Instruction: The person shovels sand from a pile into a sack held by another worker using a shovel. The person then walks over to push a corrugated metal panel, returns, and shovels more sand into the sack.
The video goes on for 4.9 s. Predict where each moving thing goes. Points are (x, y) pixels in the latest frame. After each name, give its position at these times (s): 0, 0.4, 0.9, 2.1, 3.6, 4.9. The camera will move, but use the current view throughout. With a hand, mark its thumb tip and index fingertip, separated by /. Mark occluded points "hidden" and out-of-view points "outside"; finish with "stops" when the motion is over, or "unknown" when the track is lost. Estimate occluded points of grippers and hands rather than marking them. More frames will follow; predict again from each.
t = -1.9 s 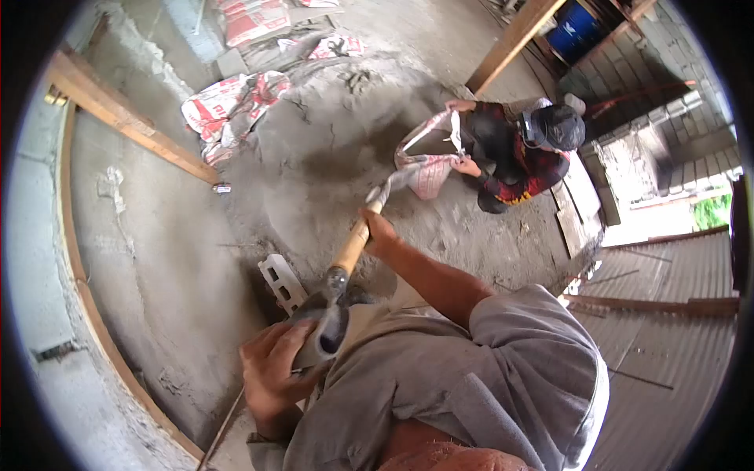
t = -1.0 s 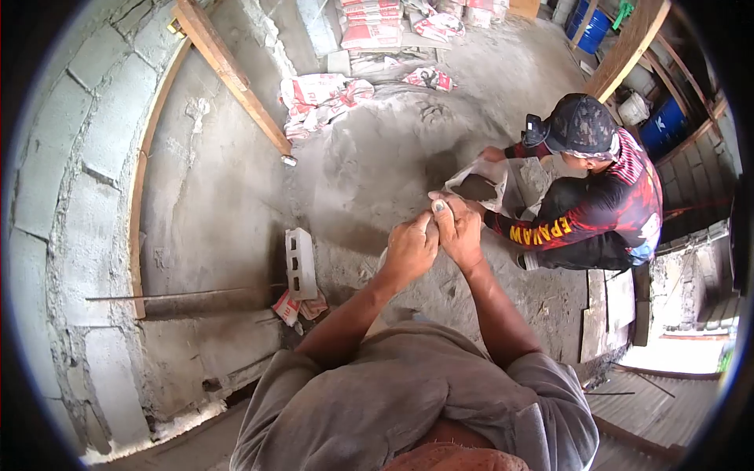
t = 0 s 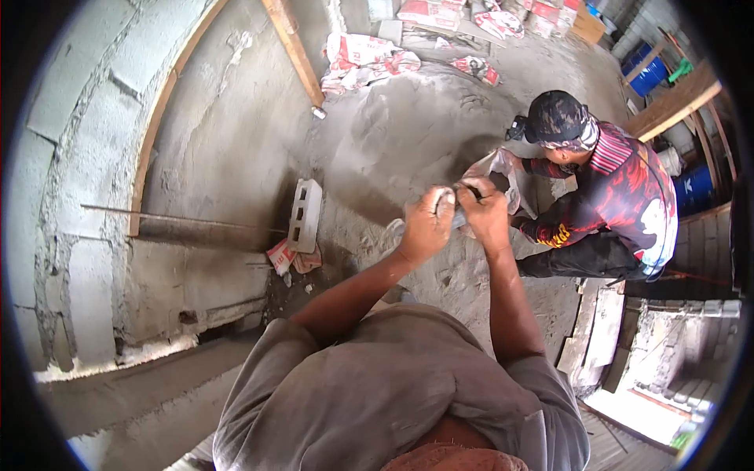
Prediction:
shovel with wooden shaft and black D-handle: (457, 217) (429, 233) (379, 230) (354, 116) hidden hidden
left hand: (449, 195)/(447, 192) (432, 242)/(420, 216) (385, 264)/(377, 259) (284, 197)/(284, 198) (315, 170)/(314, 172) (315, 143)/(314, 141)
right hand: (461, 185)/(464, 180) (464, 200)/(464, 195) (410, 208)/(409, 201) (405, 53)/(404, 46) unknown

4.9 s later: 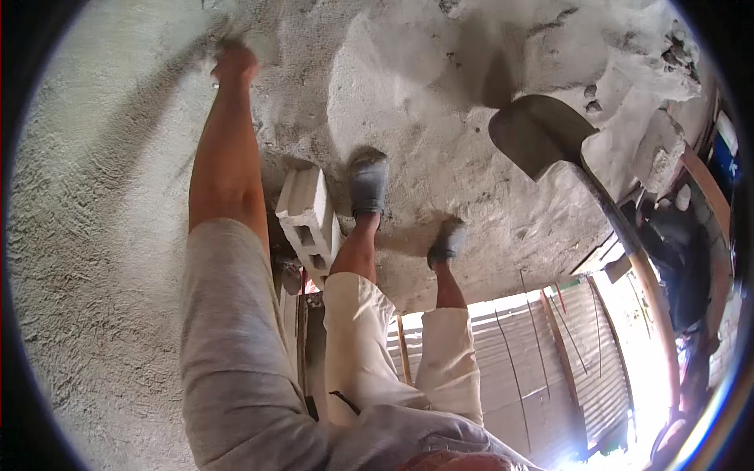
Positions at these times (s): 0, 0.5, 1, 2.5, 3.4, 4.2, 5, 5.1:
shovel with wooden shaft and black D-handle: hidden (644, 252) (660, 336) (443, 353) (464, 390) (395, 384) (448, 349) (437, 336)
left hand: (243, 59)/(237, 49) (393, 171)/(381, 164) (590, 428)/(596, 390) (457, 413)/(456, 408) (422, 430)/(416, 424) (385, 445)/(377, 441) (446, 414)/(450, 414) (450, 407)/(453, 406)

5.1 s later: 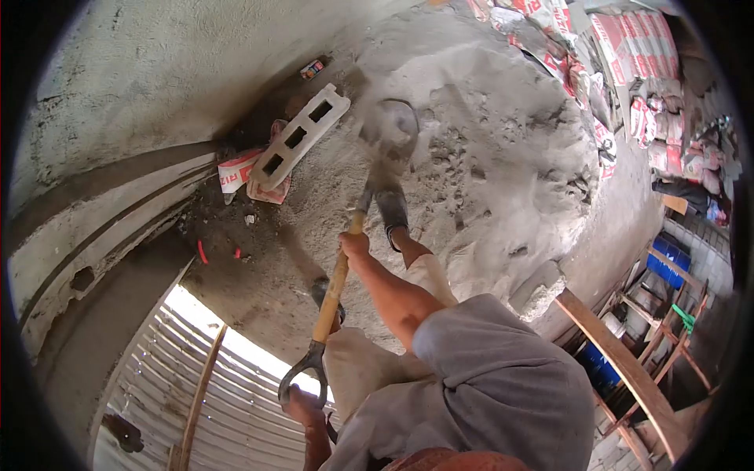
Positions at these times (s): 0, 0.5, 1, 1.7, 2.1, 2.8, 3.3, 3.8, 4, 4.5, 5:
shovel with wooden shaft and black D-handle: (346, 253) (373, 158) (401, 228) (372, 125) (399, 148) (357, 277) (375, 180) (433, 192) (387, 217) (424, 97) (454, 195)
left hand: (294, 383)/(298, 385) (286, 253)/(284, 256) (288, 321)/(277, 316) (316, 262)/(292, 262) (291, 234)/(282, 225) (293, 389)/(294, 387) (322, 300)/(323, 303) (319, 316)/(301, 309) (281, 350)/(280, 349) (332, 127)/(321, 124) (349, 263)/(344, 254)
right hand: (340, 232)/(343, 231) (377, 128)/(380, 131) (433, 180)/(432, 185) (371, 81)/(371, 89) (409, 112)/(407, 116) (357, 241)/(360, 247) (371, 142)/(373, 146) (450, 153)/(447, 157) (392, 178)/(393, 181) (439, 65)/(438, 69) (487, 160)/(485, 167)

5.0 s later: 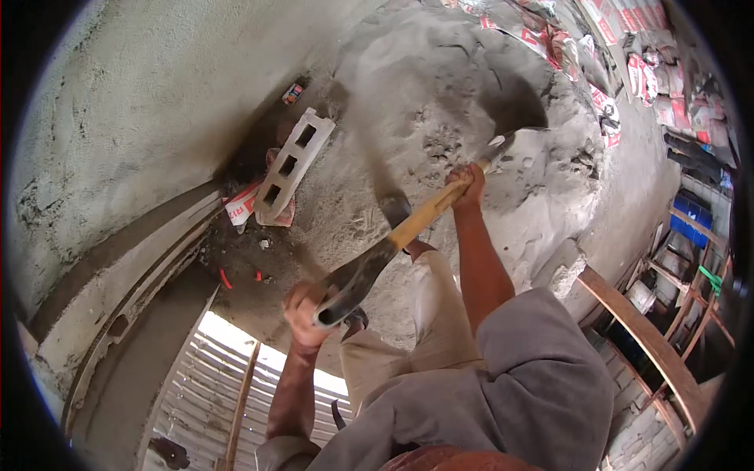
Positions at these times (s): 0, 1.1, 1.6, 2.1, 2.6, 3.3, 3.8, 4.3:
shovel with wooden shaft and black D-handle: (431, 210) (353, 125) (409, 187) (353, 232) (438, 180) (479, 163) (498, 190) (461, 165)
left hand: (332, 295)/(324, 289) (284, 244)/(278, 241) (298, 257)/(290, 248) (287, 370)/(290, 373) (335, 313)/(347, 313) (306, 328)/(310, 328) (305, 317)/(302, 316) (288, 317)/(282, 313)
right hand: (471, 160)/(470, 168) (355, 89)/(356, 92) (431, 146)/(430, 148) (359, 169)/(361, 172) (431, 143)/(433, 144) (463, 132)/(470, 132) (485, 172)/(490, 173) (448, 140)/(454, 145)

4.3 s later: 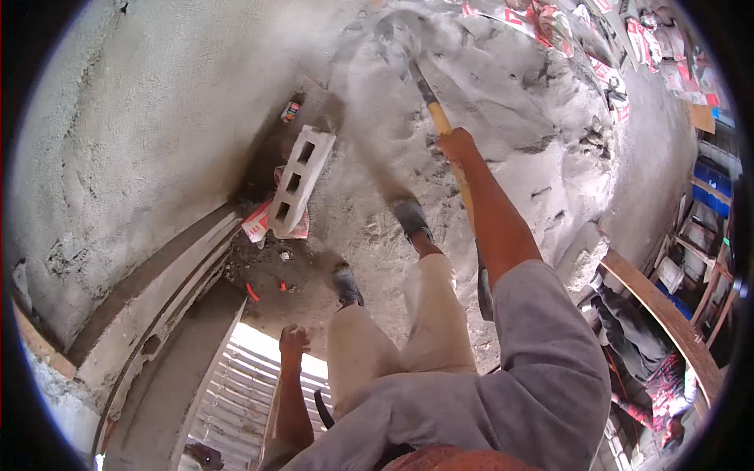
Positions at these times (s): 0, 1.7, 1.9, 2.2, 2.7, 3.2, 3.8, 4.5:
shovel with wooden shaft and black D-handle: (456, 165) (474, 393) (480, 397) (490, 448) outside outside outside outside
left hand: (302, 327)/(298, 323) (294, 383)/(290, 379) outside outside outside outside outside outside
right hand: (440, 141)/(447, 145) (476, 401)/(479, 392) (467, 400)/(472, 390) (447, 402)/(456, 388) (475, 402)/(480, 392) (476, 405)/(482, 398) (463, 428)/(465, 418) outside/(490, 462)

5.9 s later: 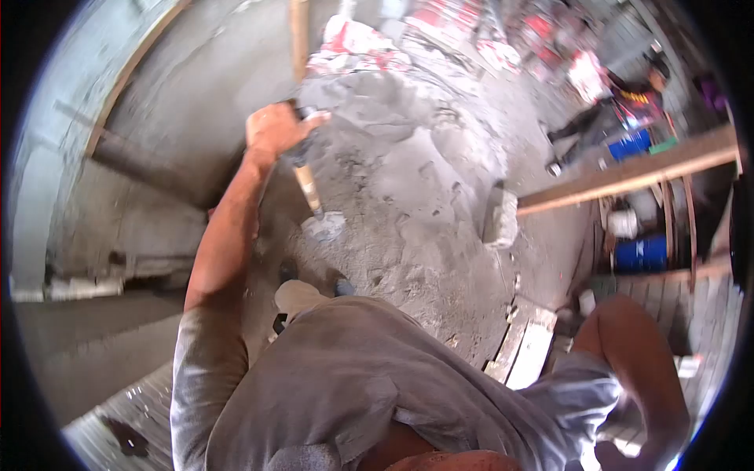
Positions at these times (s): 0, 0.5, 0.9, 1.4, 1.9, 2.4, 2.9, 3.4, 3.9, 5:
shovel with wooden shaft and black D-handle: (306, 183) (346, 197) (353, 192) (344, 194) (316, 197) (333, 202) (350, 200) (348, 192) (340, 191) (338, 179)
left hand: (327, 115)/(291, 117) (341, 116)/(309, 111) (355, 110)/(321, 105) (343, 119)/(309, 113) (303, 126)/(270, 124) (330, 128)/(296, 122) (362, 131)/(328, 119) (363, 124)/(328, 114) (360, 124)/(324, 113) (343, 115)/(310, 106)
right hand: outside (469, 287)/(475, 284) (462, 352)/(466, 356) (463, 312)/(467, 310) (462, 302)/(464, 304) (460, 309)/(463, 312) (462, 313)/(463, 310) (460, 315)/(460, 313) (463, 312)/(462, 311) (456, 302)/(455, 306)

